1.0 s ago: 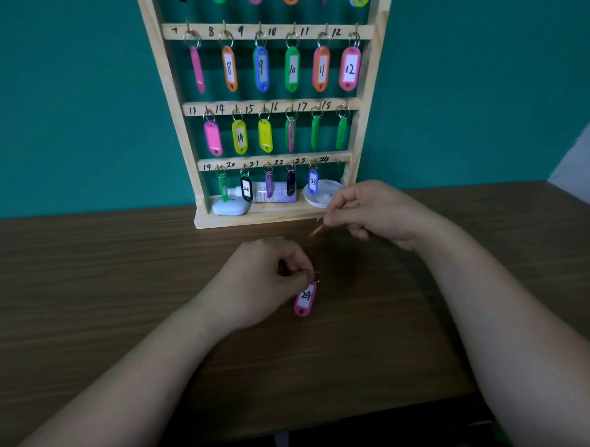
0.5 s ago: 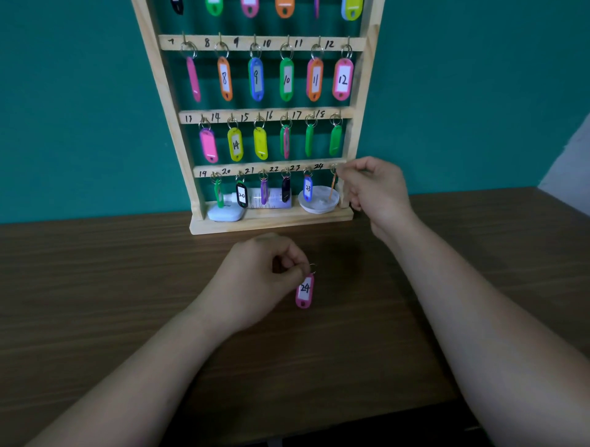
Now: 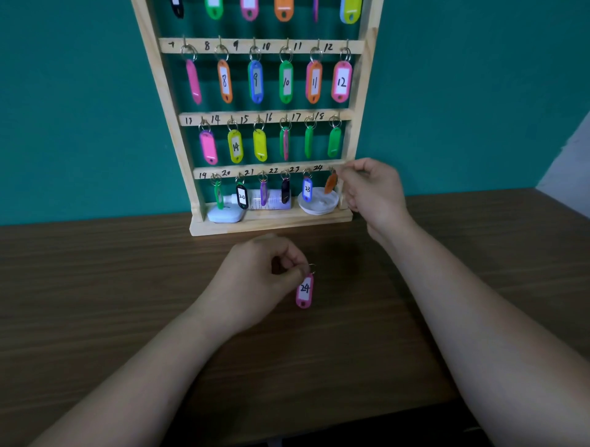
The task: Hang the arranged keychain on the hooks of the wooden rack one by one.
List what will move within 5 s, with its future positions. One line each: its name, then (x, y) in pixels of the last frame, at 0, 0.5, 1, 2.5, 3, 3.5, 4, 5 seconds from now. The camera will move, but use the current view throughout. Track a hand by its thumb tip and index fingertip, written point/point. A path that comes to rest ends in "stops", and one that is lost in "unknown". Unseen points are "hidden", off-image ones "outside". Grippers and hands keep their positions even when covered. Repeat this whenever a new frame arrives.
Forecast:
pink key tag numbered 24: (305, 289) (304, 289) (303, 288) (295, 215) (328, 184) (331, 189) stops
round translucent lid: (318, 201) (318, 201) (318, 201) (318, 201) (318, 201) (318, 201) (311, 205) (306, 194)
left hand: (304, 269)/(306, 270) (303, 268)/(305, 269) (302, 267)/(303, 269) (269, 235)/(268, 240) (276, 253)/(276, 255) (262, 249)/(265, 229) (263, 231)/(266, 204) (263, 230)/(256, 195)
right hand: (341, 173)/(340, 173) (346, 167)/(342, 168) (341, 175)/(338, 181) (305, 197)/(304, 201) (338, 176)/(333, 183) (339, 181)/(336, 187) (308, 214)/(303, 203) (290, 229)/(290, 196)

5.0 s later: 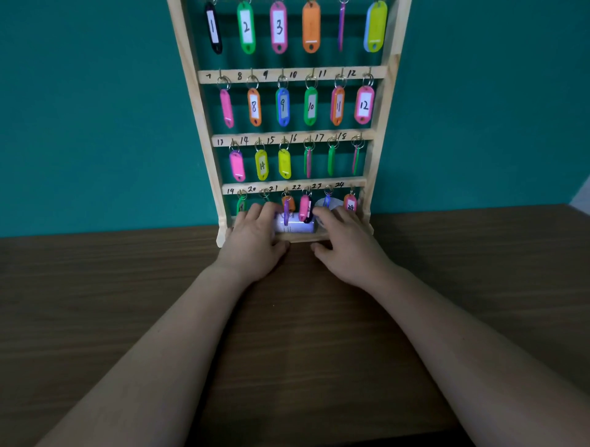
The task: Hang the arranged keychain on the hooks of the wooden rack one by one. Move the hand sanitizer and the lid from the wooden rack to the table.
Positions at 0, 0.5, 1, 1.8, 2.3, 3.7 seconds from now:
hand sanitizer spray bottle: (287, 222) (289, 228) (286, 251) (178, 291) (116, 310) (82, 224)
round translucent lid: (328, 210) (326, 229) (325, 243) (240, 267) (172, 273) hidden
light blue oval case: hidden hidden hidden hidden (108, 294) (90, 266)
left hand: (286, 243)/(279, 210) (281, 248)/(277, 215) (275, 258)/(277, 235) (182, 288)/(203, 260) (139, 295)/(136, 261) (110, 266)/(108, 246)
right hand: (311, 244)/(312, 211) (318, 239)/(314, 223) (319, 258)/(313, 235) (257, 287)/(241, 271) (210, 287)/(194, 283) (130, 222)/(150, 216)

